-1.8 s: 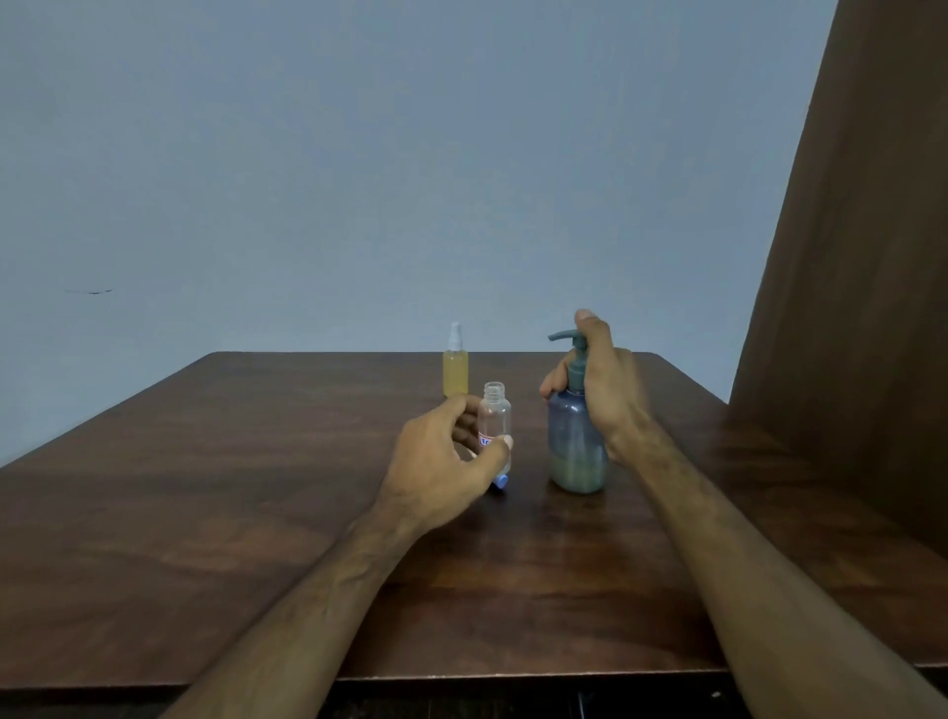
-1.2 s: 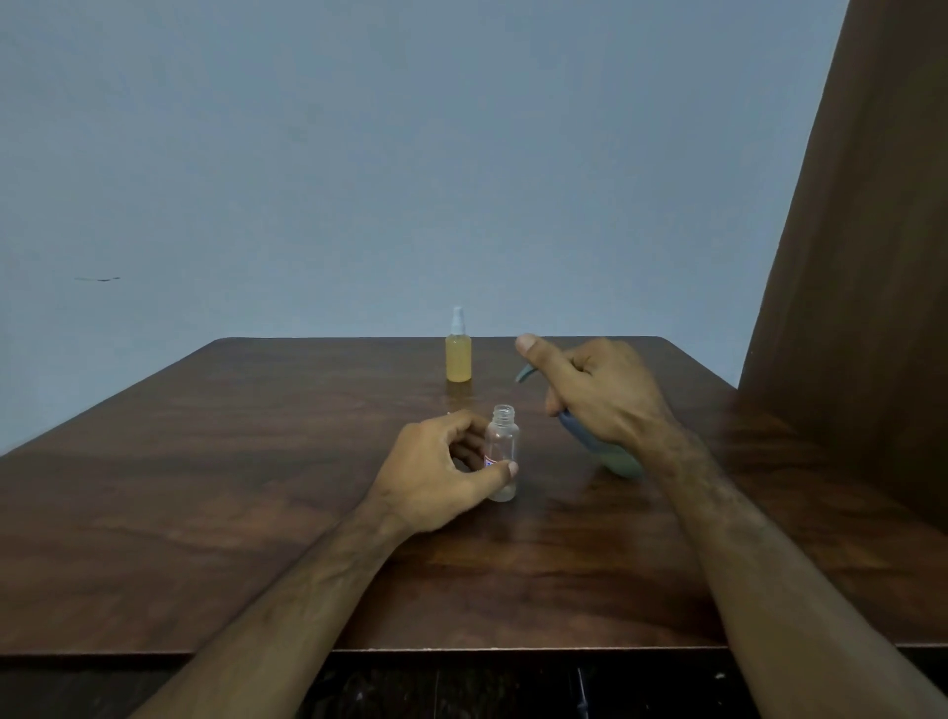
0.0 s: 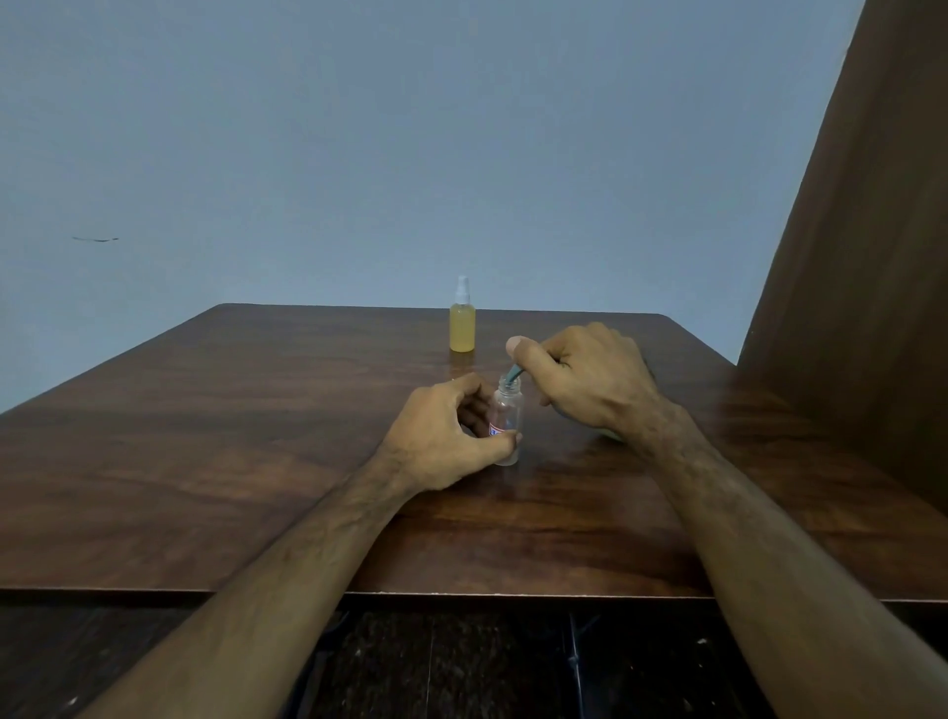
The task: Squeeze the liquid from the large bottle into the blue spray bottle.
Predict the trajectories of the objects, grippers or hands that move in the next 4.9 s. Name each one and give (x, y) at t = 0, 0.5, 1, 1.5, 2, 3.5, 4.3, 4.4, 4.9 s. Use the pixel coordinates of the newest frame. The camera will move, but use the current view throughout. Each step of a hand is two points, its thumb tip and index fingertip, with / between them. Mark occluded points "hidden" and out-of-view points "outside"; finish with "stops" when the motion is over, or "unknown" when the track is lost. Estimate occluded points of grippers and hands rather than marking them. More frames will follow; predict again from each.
large blue pump bottle: (581, 403) (580, 400) (580, 402) (581, 402) (577, 400) (587, 418) stops
small clear bottle: (507, 422) (505, 420) (507, 421) (507, 421) (504, 421) (493, 409) stops
left hand: (520, 437)/(500, 413) (520, 436)/(500, 412) (519, 437)/(502, 414) (519, 437)/(506, 410) (515, 432)/(504, 408) (505, 420)/(510, 386) (507, 424)/(520, 393) (506, 421)/(518, 393) (504, 421)/(514, 399)
right hand: (516, 332)/(541, 387) (513, 338)/(547, 386) (517, 339)/(550, 381) (521, 339)/(552, 384) (501, 339)/(551, 395) (530, 416)/(506, 330) (520, 406)/(518, 353) (524, 403)/(516, 346) (526, 401)/(515, 339)

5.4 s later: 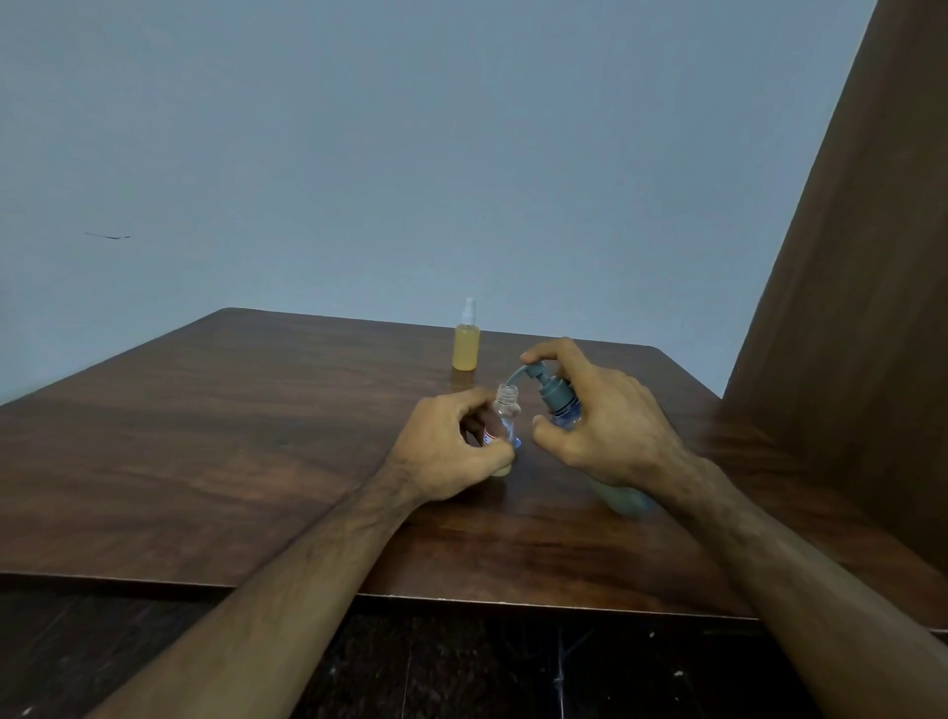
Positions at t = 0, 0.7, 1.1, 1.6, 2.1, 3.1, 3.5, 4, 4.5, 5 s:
right hand: (533, 418)/(528, 357) (532, 424)/(532, 374) (534, 424)/(534, 372) (536, 421)/(537, 372) (541, 420)/(541, 370) (539, 425)/(531, 369) (541, 425)/(535, 368) (537, 426)/(538, 381) (535, 425)/(533, 375) (542, 422)/(538, 368)

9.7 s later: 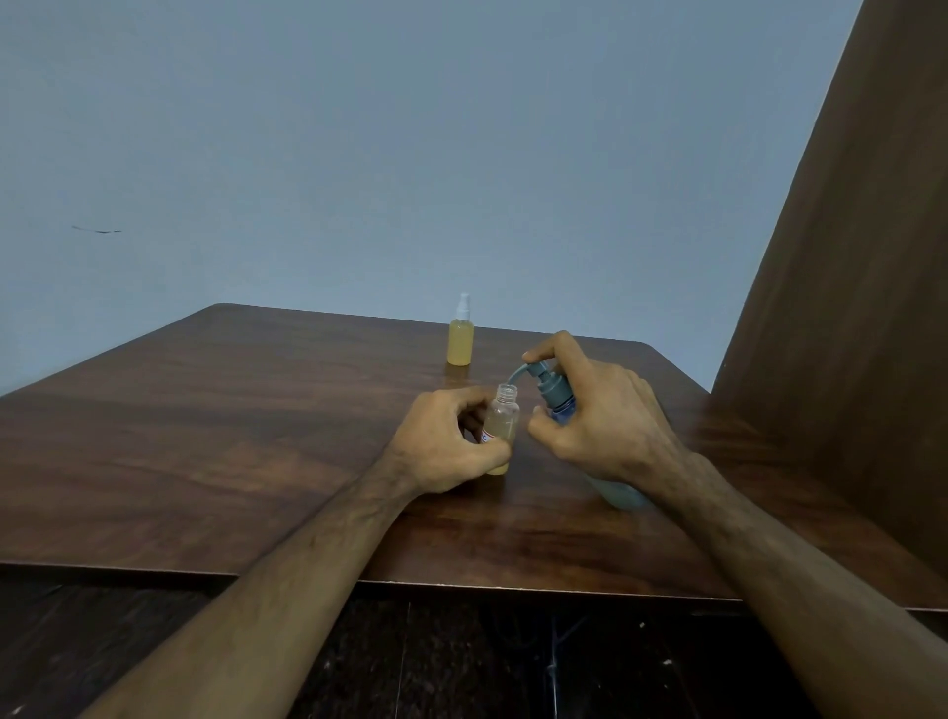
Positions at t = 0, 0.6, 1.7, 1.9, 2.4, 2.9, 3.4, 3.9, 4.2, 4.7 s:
left hand: (504, 441)/(517, 417) (506, 447)/(509, 432) stops

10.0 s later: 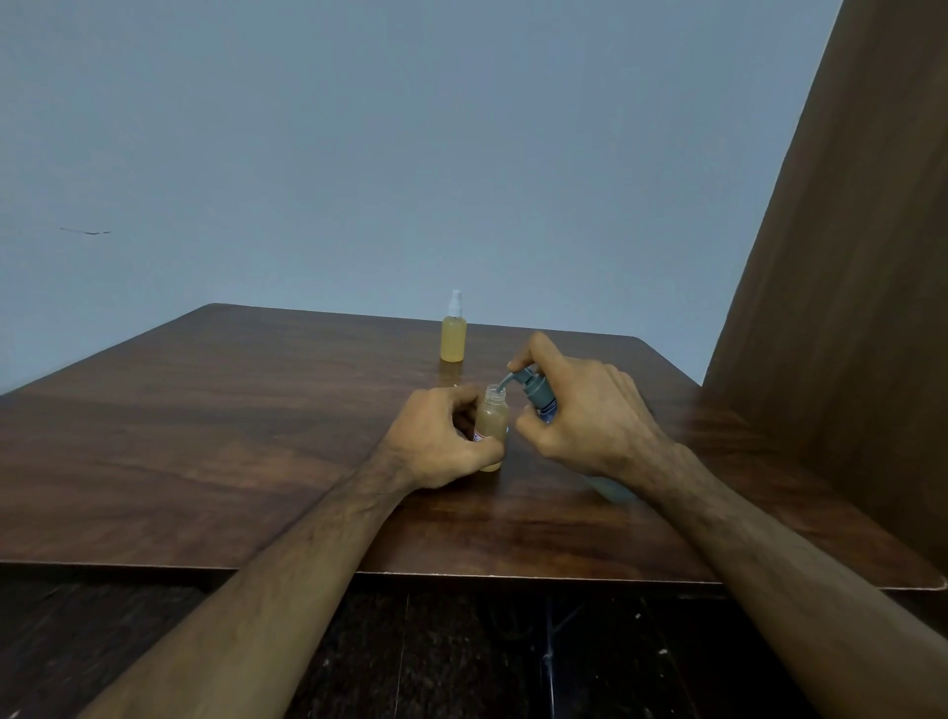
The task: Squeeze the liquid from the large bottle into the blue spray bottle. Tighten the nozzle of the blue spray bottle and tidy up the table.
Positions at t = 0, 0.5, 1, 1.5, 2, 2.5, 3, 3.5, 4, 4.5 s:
large blue pump bottle: (572, 436) (572, 435) (584, 413) (582, 397) stops
small clear bottle: (490, 428) (490, 428) (489, 425) (481, 417) (478, 419) stops
blue spray nozzle with tube: hidden hidden (503, 426) (503, 426) (503, 426) (499, 421) (537, 303) (516, 318) (486, 357) (477, 372)
left hand: (497, 443)/(504, 426) (499, 444)/(502, 427) (498, 434)/(499, 426) (491, 432)/(492, 402) (488, 429)/(483, 413) (486, 433)/(482, 414) stops
right hand: (523, 409)/(519, 368) (525, 409)/(521, 367) (538, 368)/(578, 294) (543, 366)/(602, 303) (526, 418)/(519, 400) (501, 422)/(498, 415) (560, 277)/(539, 278) (528, 283)/(521, 301) (500, 334)/(472, 337) (485, 371)/(467, 343)

